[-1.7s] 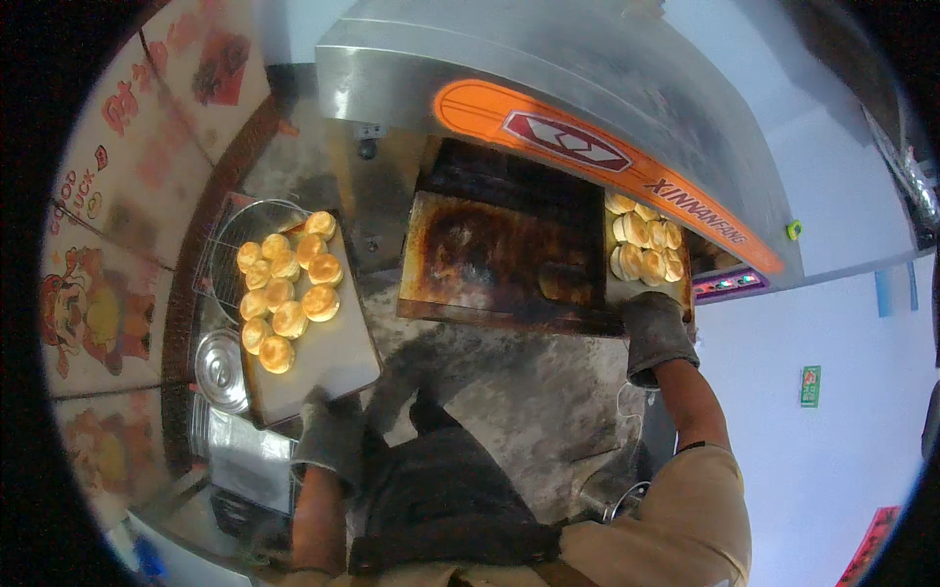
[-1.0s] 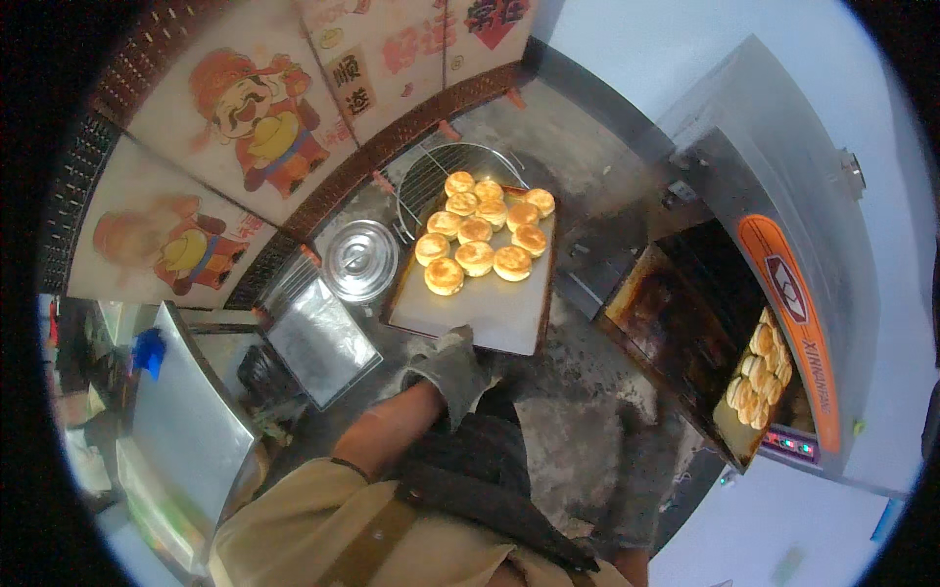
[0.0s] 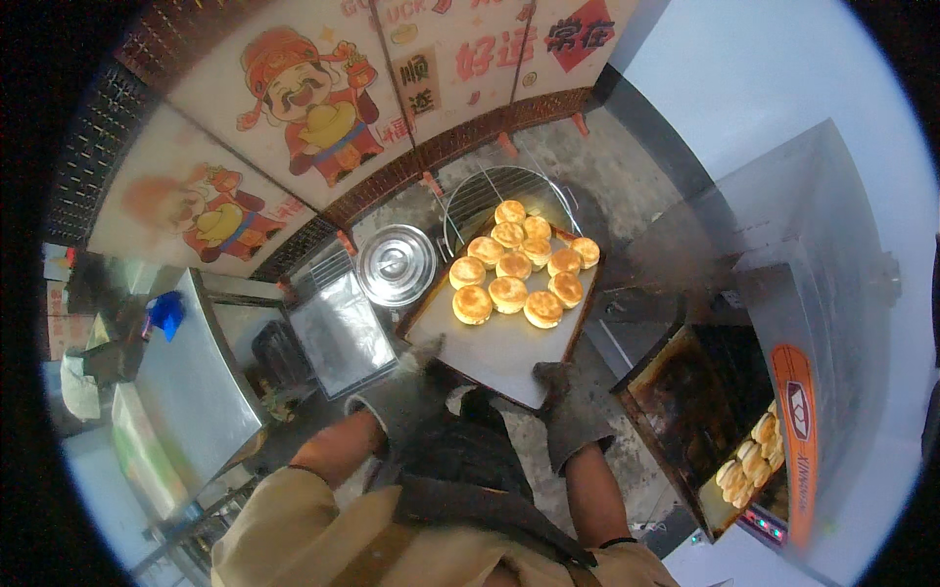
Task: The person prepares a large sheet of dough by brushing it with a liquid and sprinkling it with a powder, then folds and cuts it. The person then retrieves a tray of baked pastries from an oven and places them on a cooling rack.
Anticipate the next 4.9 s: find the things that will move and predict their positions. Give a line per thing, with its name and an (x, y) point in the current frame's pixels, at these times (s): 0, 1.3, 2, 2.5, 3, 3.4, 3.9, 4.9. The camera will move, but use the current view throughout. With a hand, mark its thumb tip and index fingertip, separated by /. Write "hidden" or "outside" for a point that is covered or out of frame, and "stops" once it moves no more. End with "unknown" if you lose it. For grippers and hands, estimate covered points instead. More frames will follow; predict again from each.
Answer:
baking tray of golden pastries: (505, 305) (505, 302) (508, 329) (500, 324) (498, 317) (492, 321) (492, 325) (492, 306)
left hand: (444, 338)/(462, 337) (434, 319)/(423, 321) (447, 340)/(439, 335) (435, 328)/(425, 328) (434, 321)/(422, 326) (429, 325)/(414, 326) (427, 324)/(417, 323) (420, 324)/(414, 318)
right hand: (539, 375)/(541, 371) (533, 382)/(533, 376) (540, 407)/(539, 403) (530, 399)/(535, 397) (529, 393)/(531, 392) (525, 397)/(524, 399) (528, 398)/(520, 399) (517, 403)/(514, 399)

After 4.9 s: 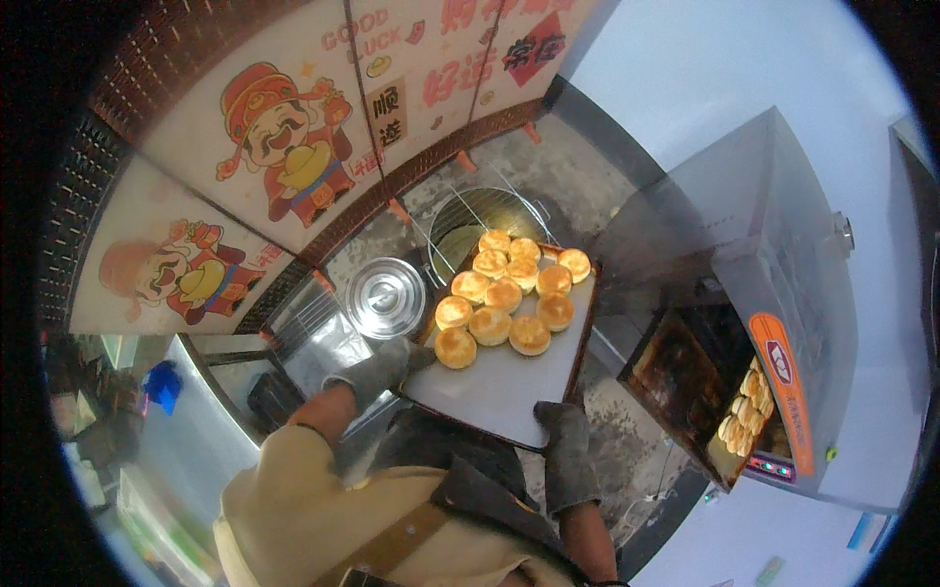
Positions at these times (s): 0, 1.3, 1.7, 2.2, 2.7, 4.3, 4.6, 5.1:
baking tray of golden pastries: (504, 332) (504, 336) (510, 321) (500, 327) (496, 381) (664, 357) (640, 353) (707, 303)
left hand: (435, 358)/(425, 352) (437, 357)/(425, 357) (439, 349)/(428, 349) (433, 352)/(428, 353) (436, 379)/(423, 378) (591, 398)/(582, 389) (567, 425)/(553, 408) (683, 301)/(672, 299)
right hand: (552, 411)/(546, 409) (559, 415)/(551, 409) (561, 416)/(553, 412) (553, 417)/(553, 408) (560, 439)/(558, 430) (650, 328)/(646, 322) (718, 318)/(711, 313) (805, 337)/(805, 330)

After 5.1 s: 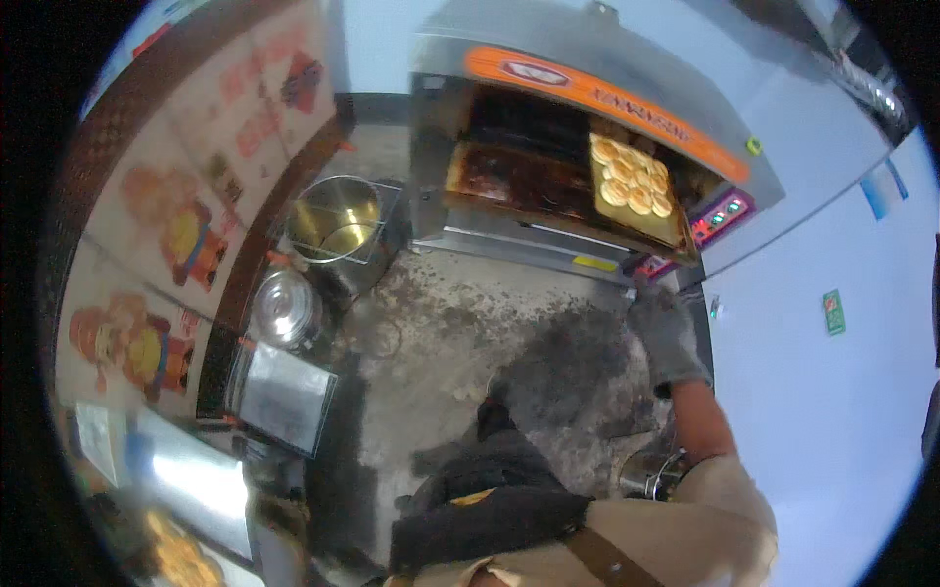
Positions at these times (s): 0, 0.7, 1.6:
baking tray of golden pastries: (634, 185) (640, 130) (656, 138)
left hand: (286, 483)/(294, 474) (500, 277)/(493, 274) (589, 221)/(587, 225)
right hand: (643, 305)/(639, 287) (651, 211)/(653, 208) (690, 235)/(694, 225)

